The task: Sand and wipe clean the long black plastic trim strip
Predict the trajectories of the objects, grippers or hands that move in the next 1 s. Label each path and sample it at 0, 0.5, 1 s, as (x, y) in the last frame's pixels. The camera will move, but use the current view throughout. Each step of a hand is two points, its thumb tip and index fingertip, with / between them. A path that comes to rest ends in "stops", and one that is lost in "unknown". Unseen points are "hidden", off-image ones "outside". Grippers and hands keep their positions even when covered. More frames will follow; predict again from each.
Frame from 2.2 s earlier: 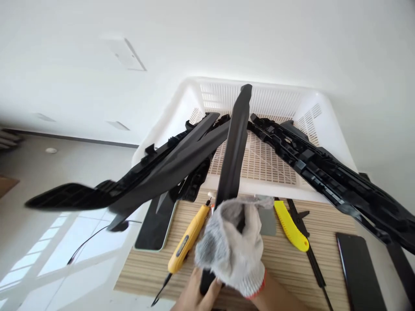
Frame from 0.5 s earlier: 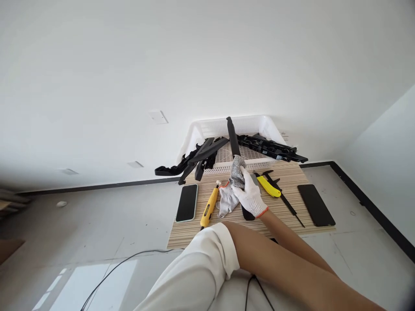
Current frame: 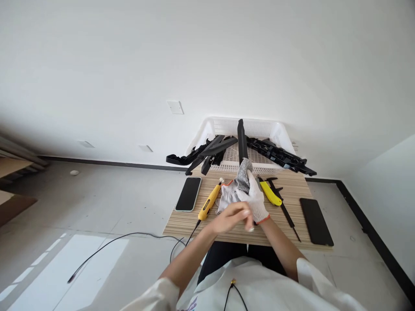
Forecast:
long black plastic trim strip: (244, 156) (240, 160) (256, 168)
gray wiping cloth: (244, 175) (242, 178) (246, 184)
left hand: (252, 213)/(253, 228) (253, 226)/(238, 194) (247, 220)/(242, 203)

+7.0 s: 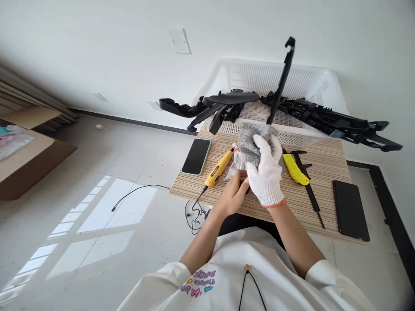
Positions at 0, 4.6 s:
long black plastic trim strip: (270, 119) (257, 130)
gray wiping cloth: (253, 143) (263, 165)
left hand: (246, 180)/(247, 174) (257, 189)/(249, 194)
right hand: (252, 160)/(256, 138) (260, 161)/(258, 167)

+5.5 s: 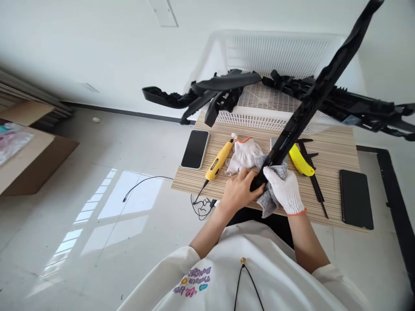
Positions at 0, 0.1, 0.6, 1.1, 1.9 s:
long black plastic trim strip: (307, 110) (308, 111) (302, 118) (296, 120) (291, 126)

